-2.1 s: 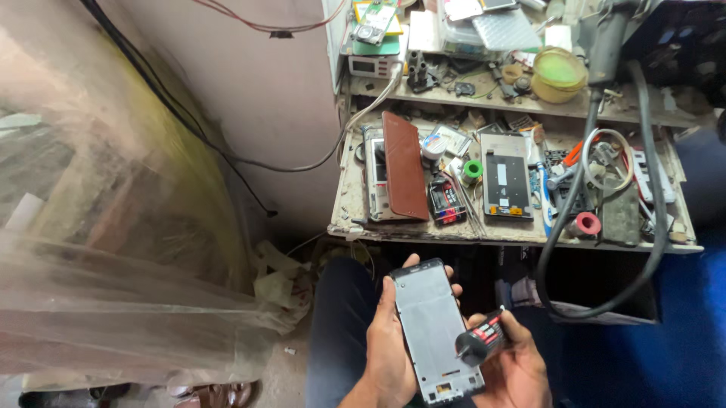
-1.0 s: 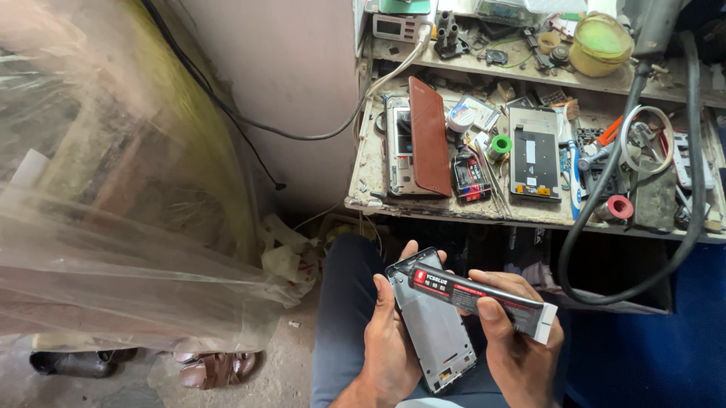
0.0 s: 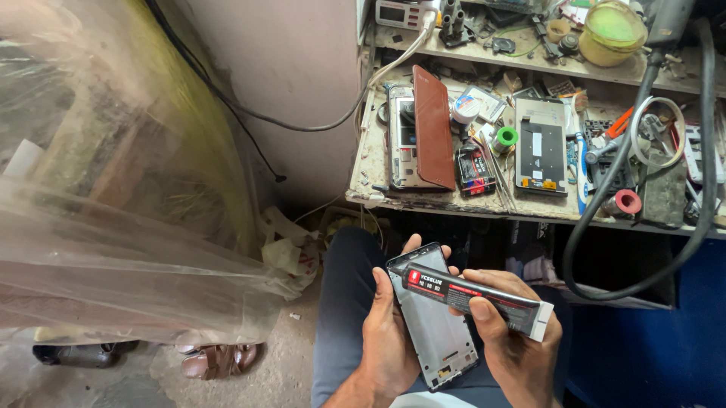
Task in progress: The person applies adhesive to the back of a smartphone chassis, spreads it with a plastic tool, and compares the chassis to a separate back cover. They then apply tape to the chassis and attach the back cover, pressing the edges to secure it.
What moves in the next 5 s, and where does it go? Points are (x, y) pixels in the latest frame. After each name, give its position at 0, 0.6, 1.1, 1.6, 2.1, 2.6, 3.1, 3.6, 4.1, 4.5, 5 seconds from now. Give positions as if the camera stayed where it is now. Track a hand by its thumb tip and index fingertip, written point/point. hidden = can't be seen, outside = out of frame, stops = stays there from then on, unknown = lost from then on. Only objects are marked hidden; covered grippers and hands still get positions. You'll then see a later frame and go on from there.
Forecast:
black and silver phone chassis: (433, 317) (425, 314) (422, 311) (409, 301) (395, 286) (386, 280) (387, 279) (387, 280) (388, 282) (387, 283) (395, 310)
adhesive tube: (475, 297) (472, 311) (475, 326) (480, 351) (485, 377) (495, 398) (509, 394) (532, 384) (549, 369) (561, 372) (568, 307)
left hand: (371, 268)/(417, 238) (365, 265)/(411, 233) (362, 263)/(407, 229) (348, 255)/(393, 219) (332, 247)/(376, 211) (323, 244)/(365, 205) (324, 244)/(366, 204) (323, 243)/(365, 203) (321, 243)/(365, 204) (320, 244)/(363, 206) (328, 258)/(375, 226)
right hand: (473, 300)/(471, 275) (467, 310)/(466, 288) (469, 327)/(470, 301) (475, 347)/(474, 327) (485, 376)/(482, 351) (490, 392)/(491, 374) (503, 389)/(504, 368) (524, 381)/(525, 359) (550, 363)/(539, 347) (571, 367)/(565, 347) (614, 328)/(572, 290)

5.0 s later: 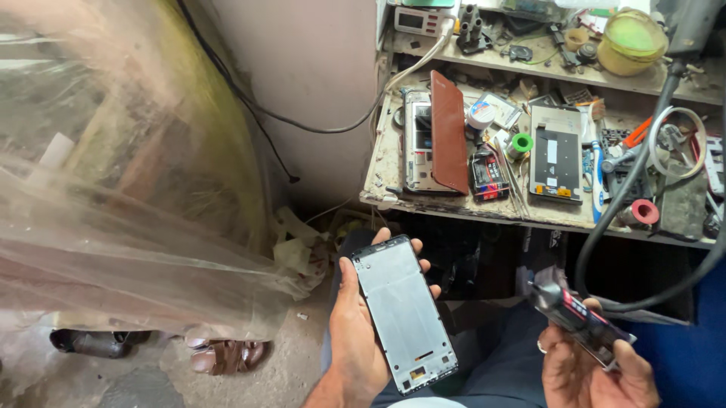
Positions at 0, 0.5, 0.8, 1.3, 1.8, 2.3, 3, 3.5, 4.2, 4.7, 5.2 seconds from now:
black and silver phone chassis: (404, 314) (406, 327) (409, 347) (400, 365) (410, 380) (429, 347) (427, 337) stops
adhesive tube: (579, 321) (555, 315) (516, 323) (558, 361) (568, 389) (573, 365) (417, 296) (314, 304) (388, 361) stops
small dark tube cap: (392, 192) (392, 192) (392, 192) (392, 192) (392, 192) (392, 192) (392, 192) (411, 255) (436, 343) (432, 347) (432, 348)
left hand: (340, 259)/(387, 229) (342, 269)/(393, 240) (347, 286)/(410, 266) (358, 280)/(436, 312) (424, 295)/(452, 354) (477, 304)/(460, 324) (435, 308)/(432, 279) (330, 320)/(324, 289) (395, 376)/(391, 333) stops
right hand: (625, 345)/(583, 305) (588, 331)/(548, 303) (537, 329)/(506, 318) (561, 396)/(519, 349) outside/(539, 376) (599, 390)/(552, 350) (458, 323)/(444, 285) (382, 203)/(367, 189) (446, 348)/(442, 341) (443, 345)/(433, 341) (445, 344)/(432, 342)

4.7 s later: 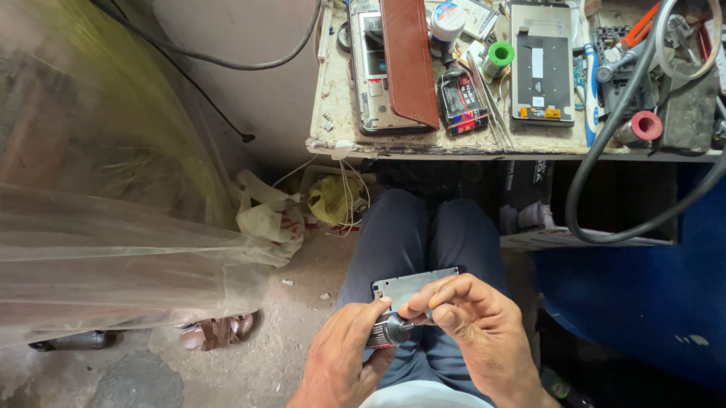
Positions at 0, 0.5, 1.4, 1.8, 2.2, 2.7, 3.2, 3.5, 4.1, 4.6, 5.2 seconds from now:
black and silver phone chassis: (411, 291) (411, 291) (411, 291) (411, 291) (411, 291) (411, 291) (424, 308) (421, 315) (372, 286) (346, 277) (399, 313)
adhesive tube: (387, 330) (388, 331) (393, 326) (374, 322) (392, 285) outside (675, 63) stops
small dark tube cap: (429, 315) (429, 316) (425, 320) (399, 290) (384, 274) hidden hidden hidden hidden hidden hidden
orange utility knife: (642, 26) (642, 26) (642, 26) (642, 26) (642, 26) (642, 26) (642, 26) (642, 26) (642, 26) (642, 26) (596, 29)
thin white tape ring: (690, 37) (690, 37) (690, 37) (690, 37) (690, 37) (690, 37) (690, 37) (690, 37) (690, 37) (706, 38) (721, 37)
left hand: (392, 346)/(385, 298) (391, 349)/(385, 301) (381, 348)/(382, 298) (387, 313)/(384, 285) (433, 288)/(440, 276) (394, 265)/(390, 247) (426, 301)/(431, 260) (430, 307)/(438, 288) (362, 285)/(369, 262) (336, 270)/(340, 252) (334, 285)/(402, 261)
right hand: (442, 313)/(429, 308) (443, 312)/(429, 308) (433, 323)/(439, 314) (424, 321)/(416, 299) (455, 291)/(424, 285) outside (689, 174)/outside (707, 247)/outside outside outside (625, 31)/(618, 29)

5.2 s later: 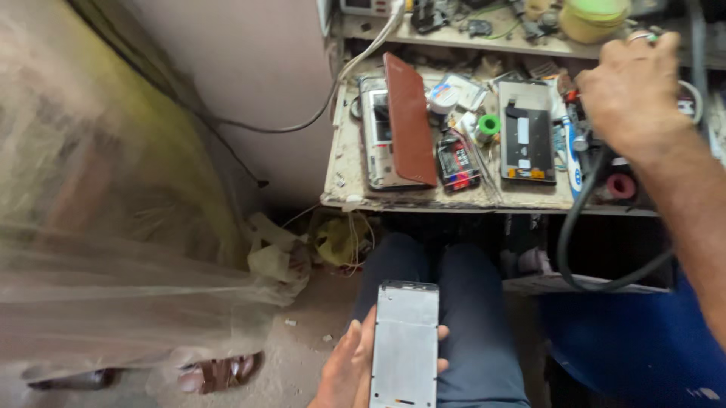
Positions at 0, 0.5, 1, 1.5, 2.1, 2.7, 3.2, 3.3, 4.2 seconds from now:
black and silver phone chassis: (405, 349) (390, 355) (391, 361) (393, 360) stops
orange utility knife: (574, 95) (608, 56) (452, 313) (456, 321) (478, 305) (414, 312) (410, 314) (410, 318) (457, 325)
left hand: (345, 321)/(408, 299) (333, 307)/(414, 300) (346, 309)/(417, 311) (345, 315)/(411, 308) (340, 320)/(406, 308) (350, 330)/(401, 306) (347, 331)/(393, 312) (346, 330)/(399, 307) (338, 326)/(397, 306)
right hand: (599, 97)/(594, 95) (597, 75)/(608, 69) (462, 324)/(459, 302) (460, 332)/(455, 300) (485, 327)/(483, 298) (426, 336)/(421, 308) (422, 337)/(418, 312) (425, 342)/(420, 316) (458, 343)/(456, 316)

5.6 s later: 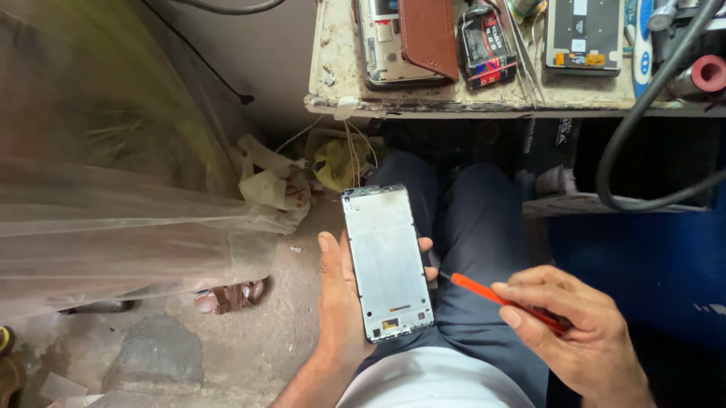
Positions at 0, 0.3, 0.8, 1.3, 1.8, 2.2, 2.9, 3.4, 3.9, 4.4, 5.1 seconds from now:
black and silver phone chassis: (387, 263) (384, 255) (387, 254) (394, 252) (404, 270) (392, 276) (291, 267) (322, 269) (316, 275) (307, 279) (329, 293)
orange utility knife: (501, 299) (504, 320) (508, 325) (676, 92) outside (605, 16) stops
white phone frame cover: hidden hidden hidden hidden hidden hidden hidden hidden hidden (411, 193) (468, 280)
left hand: (317, 237)/(386, 212) (312, 232)/(382, 206) (309, 236)/(383, 209) (326, 241)/(388, 212) (333, 243)/(403, 223) (315, 253)/(387, 224) (218, 264)/(296, 235) (248, 262)/(322, 234) (237, 276)/(312, 234) (229, 276)/(308, 239) (250, 283)/(328, 249)
right hand: (508, 316)/(501, 291) (509, 335)/(498, 312) (523, 342)/(509, 320) (656, 121)/(690, 87) (614, 13)/outside (633, 23)/outside (416, 215)/(417, 216) (416, 212)/(411, 186) (417, 201)/(412, 173) (417, 220)/(416, 185) (514, 316)/(413, 272)

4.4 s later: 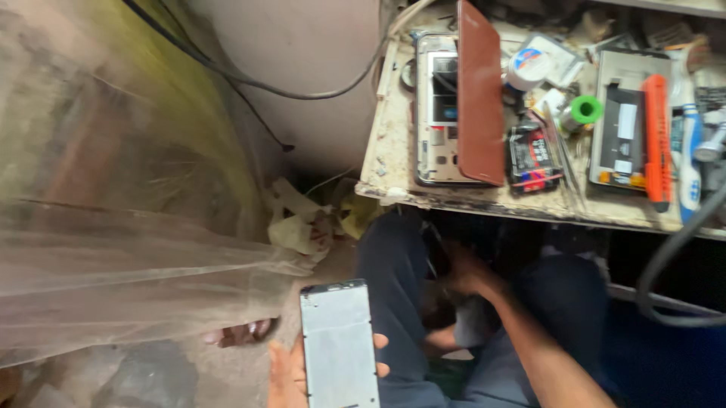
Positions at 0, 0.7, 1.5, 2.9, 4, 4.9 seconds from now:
black and silver phone chassis: (339, 351) (361, 371) (367, 373) (399, 368) (405, 383) (391, 364)
white phone frame cover: (437, 254) (511, 381) (517, 394) (516, 386) (520, 386) (457, 366)
left hand: (264, 341)/(342, 306) (285, 352)/(362, 321) (290, 358)/(369, 329) (344, 328)/(388, 309) (335, 349)/(384, 319) (331, 348)/(364, 307)
right hand: (441, 284)/(442, 247) outside/(450, 361) outside/(474, 403) outside/(471, 394) outside/(471, 380) outside/(496, 349)

